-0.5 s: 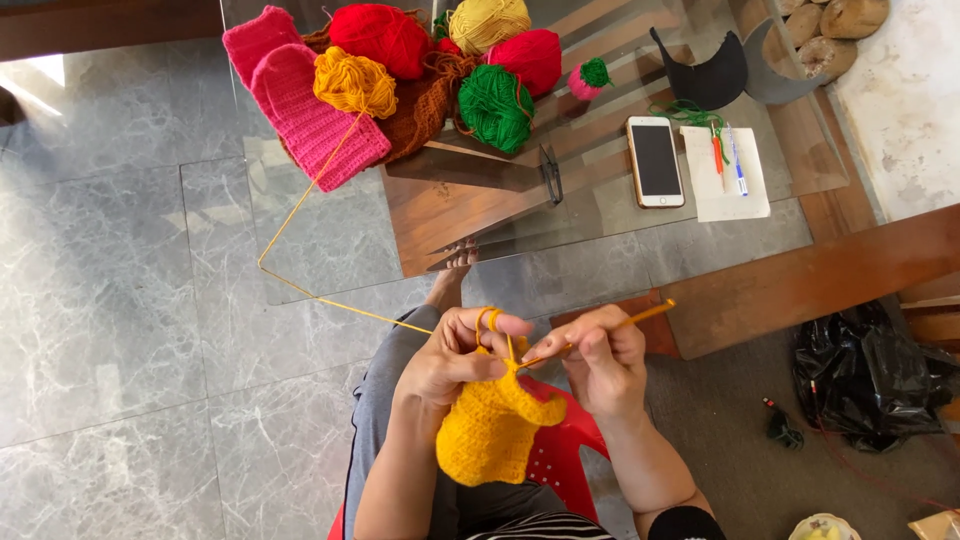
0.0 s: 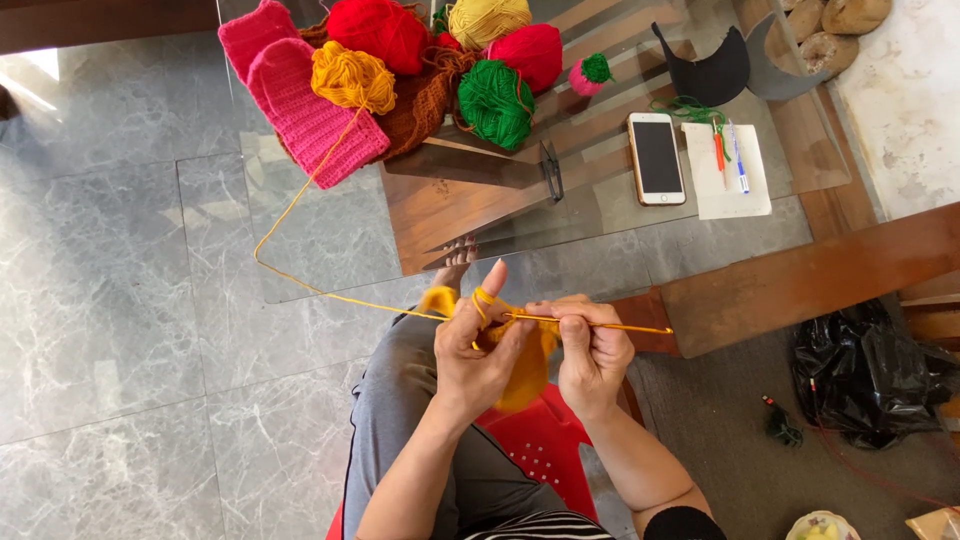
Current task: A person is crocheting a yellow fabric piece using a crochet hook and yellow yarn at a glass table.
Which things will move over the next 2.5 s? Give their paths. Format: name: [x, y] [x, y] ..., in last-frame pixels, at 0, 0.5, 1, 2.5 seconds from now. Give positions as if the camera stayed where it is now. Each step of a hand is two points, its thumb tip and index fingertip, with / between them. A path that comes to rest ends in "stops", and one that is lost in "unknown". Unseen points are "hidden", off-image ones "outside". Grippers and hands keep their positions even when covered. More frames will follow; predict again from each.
yellow crocheted fabric piece: [523, 360] [535, 396] [525, 403] [506, 393]
orange crochet hook: [588, 324] [558, 319] [592, 313] [595, 374]
left hand: [529, 325]/[503, 274] [538, 354]/[503, 265] [531, 357]/[515, 290] [525, 344]/[512, 297]
right hand: [566, 312]/[551, 314] [570, 315]/[559, 318] [596, 309]/[573, 312] [581, 381]/[567, 360]

